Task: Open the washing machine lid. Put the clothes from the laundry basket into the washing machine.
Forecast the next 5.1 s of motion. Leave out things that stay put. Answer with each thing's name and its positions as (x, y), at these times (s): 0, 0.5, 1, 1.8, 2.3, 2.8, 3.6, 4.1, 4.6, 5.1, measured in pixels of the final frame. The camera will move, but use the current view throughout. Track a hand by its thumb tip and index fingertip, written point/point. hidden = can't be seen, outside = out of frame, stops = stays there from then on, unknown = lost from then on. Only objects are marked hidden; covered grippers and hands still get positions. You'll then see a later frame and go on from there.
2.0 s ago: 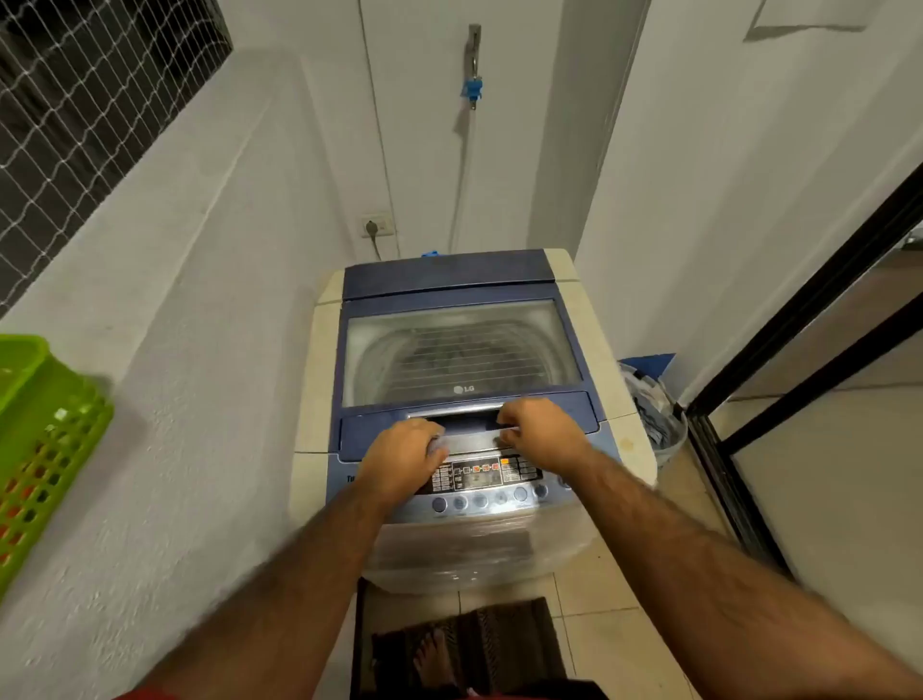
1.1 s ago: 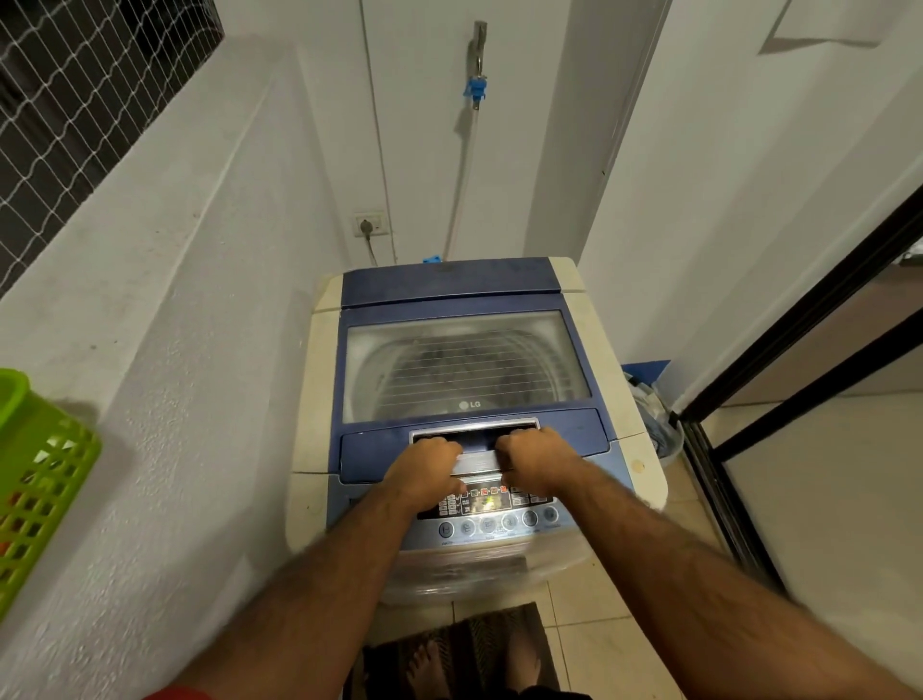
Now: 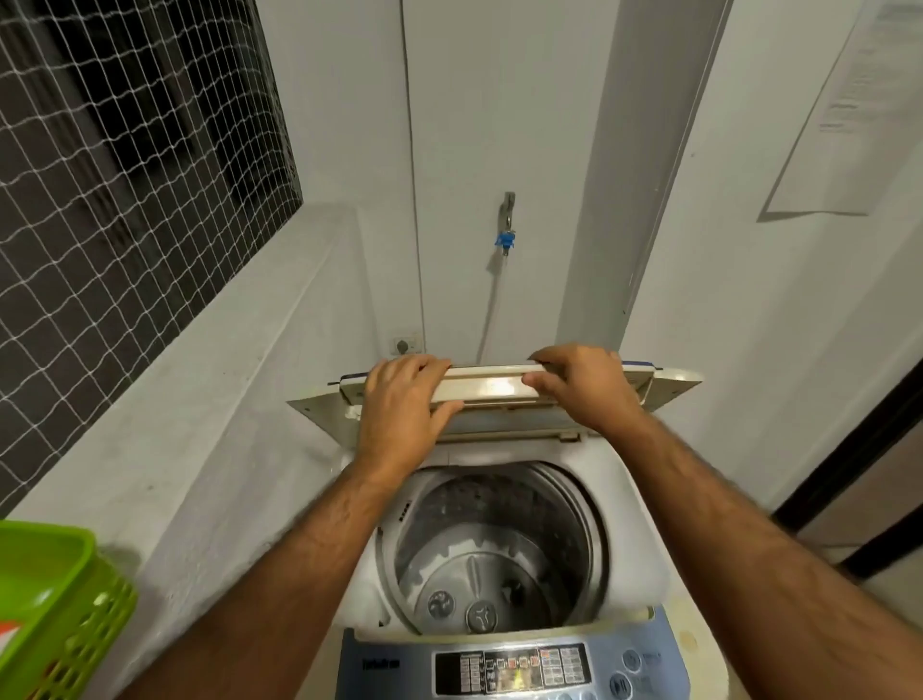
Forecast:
washing machine lid: (490, 401) (487, 369) (486, 363) (485, 363) (482, 364) (465, 364) stops
left hand: (460, 401)/(445, 361) (447, 359)/(435, 294) (446, 350)/(434, 273) (441, 352)/(429, 283) (445, 361)/(435, 290) (532, 458)/(504, 384) (732, 570)/(688, 498) (760, 539)/(722, 484) (754, 523)/(710, 489) (699, 548)/(670, 527)
right hand: (524, 371)/(528, 360) (547, 335)/(556, 292) (541, 342)/(545, 269) (540, 336)/(546, 270) (551, 349)/(558, 283) (576, 429)/(596, 366) (774, 551)/(767, 508) (779, 525)/(769, 504) (766, 517)/(759, 512) (714, 540)/(706, 522)

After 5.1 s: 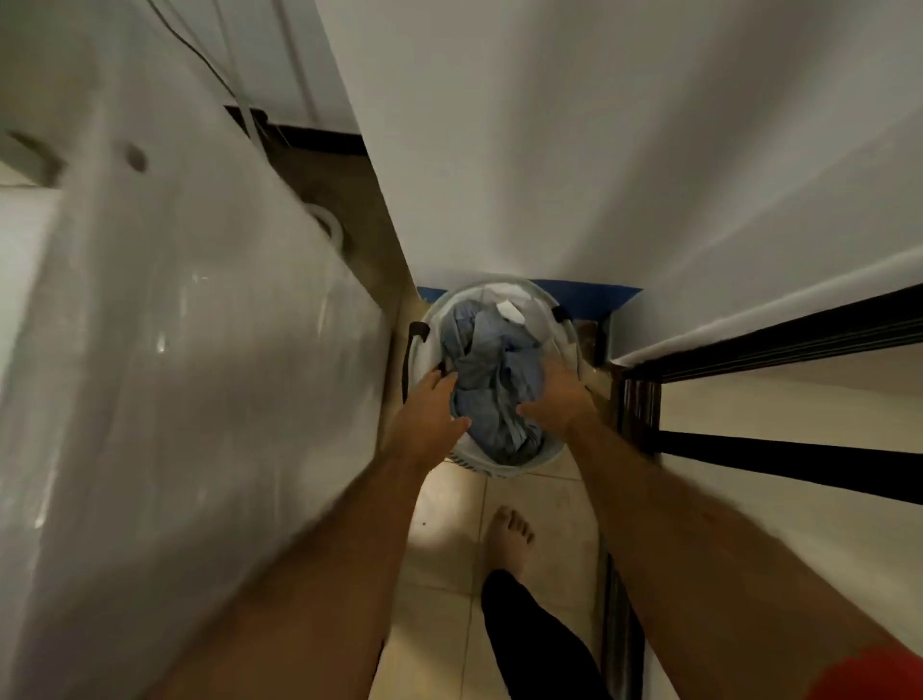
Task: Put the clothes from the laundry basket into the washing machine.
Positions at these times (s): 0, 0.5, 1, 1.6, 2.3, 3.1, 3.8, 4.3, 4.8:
blue-gray shirt: (493, 378) (489, 378) (531, 345) (528, 158) hidden hidden outside outside (32, 397)
left hand: (472, 415)/(454, 369) (473, 408)/(453, 375) (538, 447)/(495, 332) (437, 114)/(443, 77) unknown
right hand: (523, 400)/(540, 362) (525, 393)/(523, 389) (546, 327)/(538, 329) outside unknown

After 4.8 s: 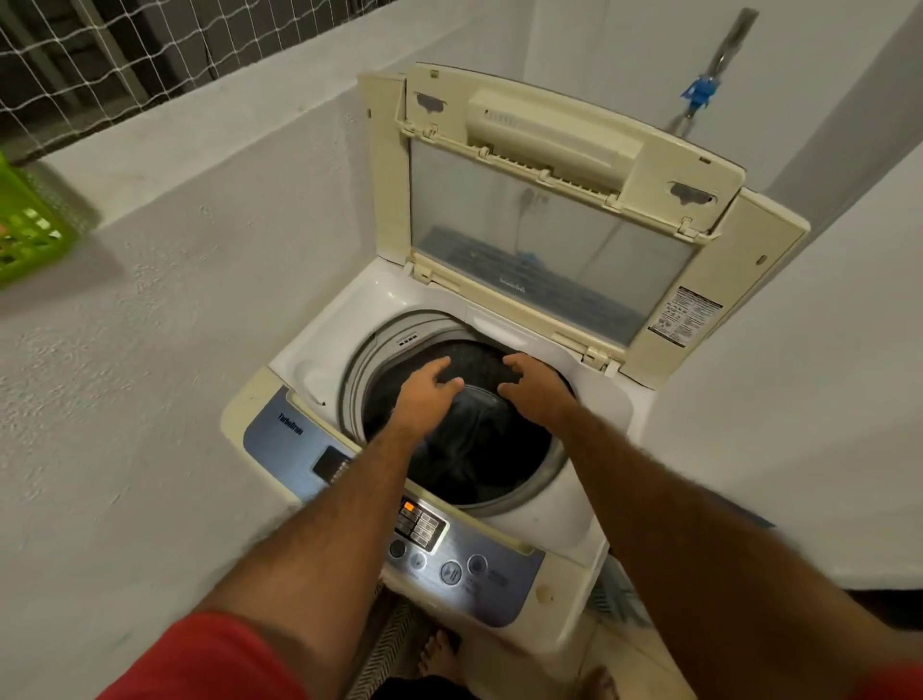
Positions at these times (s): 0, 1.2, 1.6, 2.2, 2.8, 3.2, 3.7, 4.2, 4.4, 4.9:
cream garment with metal fasteners: (667, 549) (667, 549) (667, 549) (656, 547) (777, 527) (838, 453) (747, 401) (540, 368) (484, 385) (457, 438)
left hand: (462, 383)/(450, 361) (766, 542)/(744, 518) (693, 544)/(678, 529) (666, 535)/(656, 527) (746, 481)/(762, 503) (864, 459)/(876, 441) (820, 399)/(828, 380) (574, 355)/(579, 361) (501, 376)/(506, 371) (437, 403)/(435, 402)
right hand: (502, 387)/(507, 358) (790, 560)/(790, 561) (677, 561)/(687, 549) (670, 548)/(673, 552) (879, 528)/(865, 521) outside (821, 411)/(809, 381) (598, 354)/(586, 338) (541, 349)/(524, 364) (476, 414)/(478, 420)

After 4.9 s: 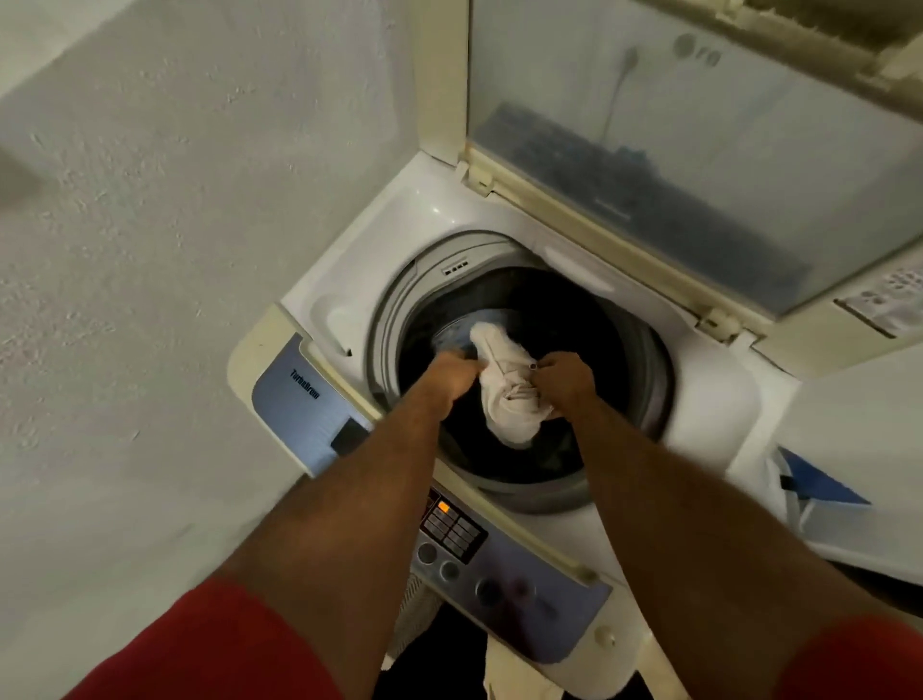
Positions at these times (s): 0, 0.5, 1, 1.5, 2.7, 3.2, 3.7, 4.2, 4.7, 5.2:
cream garment with metal fasteners: (508, 384) (519, 403) stops
white garment: (679, 474) (679, 474) (679, 474) (679, 474) (680, 474) (703, 481) (761, 509) outside outside (654, 332)
left hand: (487, 362)/(484, 355) (527, 354)/(518, 364) (831, 470)/(784, 409) outside (696, 470)/(677, 433) (758, 506)/(743, 508) (838, 478)/(800, 482) outside outside (788, 338)/(774, 266)
right hand: (534, 372)/(536, 377) (556, 358)/(558, 349) (877, 454)/(857, 450) outside (690, 487)/(720, 471) (771, 490)/(737, 498) (857, 542)/(845, 520) outside outside (842, 353)/(817, 274)

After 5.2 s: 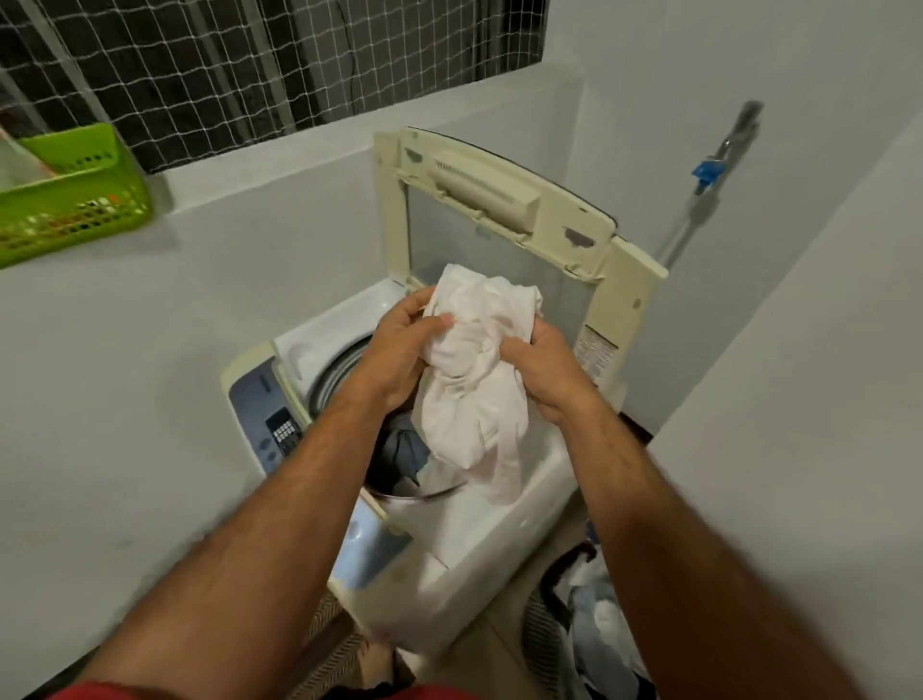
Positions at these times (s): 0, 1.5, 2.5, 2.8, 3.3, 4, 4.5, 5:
white garment: (476, 375) (417, 453) stops
light gray and blue garment: (594, 642) (594, 642) (594, 642) (594, 642) (604, 627) (607, 615) (657, 637) (697, 643)
left hand: (451, 325)/(454, 299) (396, 375)/(395, 372) (694, 588)/(685, 575) (662, 610)/(653, 606) (625, 632)/(620, 634) (613, 603)/(595, 616) (633, 613)/(636, 629) (703, 636)/(708, 633)
right hand: (496, 348)/(488, 313) (438, 389)/(443, 387) (745, 636)/(741, 639) (691, 670)/(690, 668) (606, 651)/(614, 646) (614, 640)/(615, 643) (688, 656)/(672, 635) (754, 614)/(717, 611)

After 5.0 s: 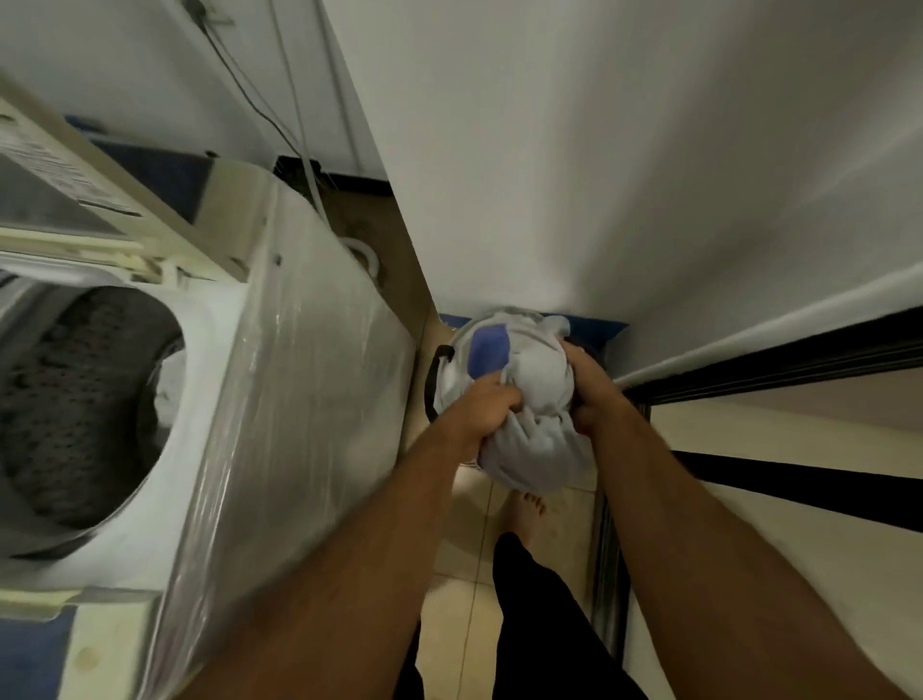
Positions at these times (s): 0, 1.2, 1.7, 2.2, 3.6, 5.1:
light gray and blue garment: (522, 397) (312, 255) (5, 362) outside (61, 451) (136, 415)
left hand: (515, 396)/(525, 383) (247, 260)/(267, 229) outside/(17, 320) outside outside (497, 354)/(490, 363)
right hand: (557, 335)/(532, 350) (309, 2)/(287, 103) outside outside (31, 441)/(44, 410) (555, 377)/(563, 365)

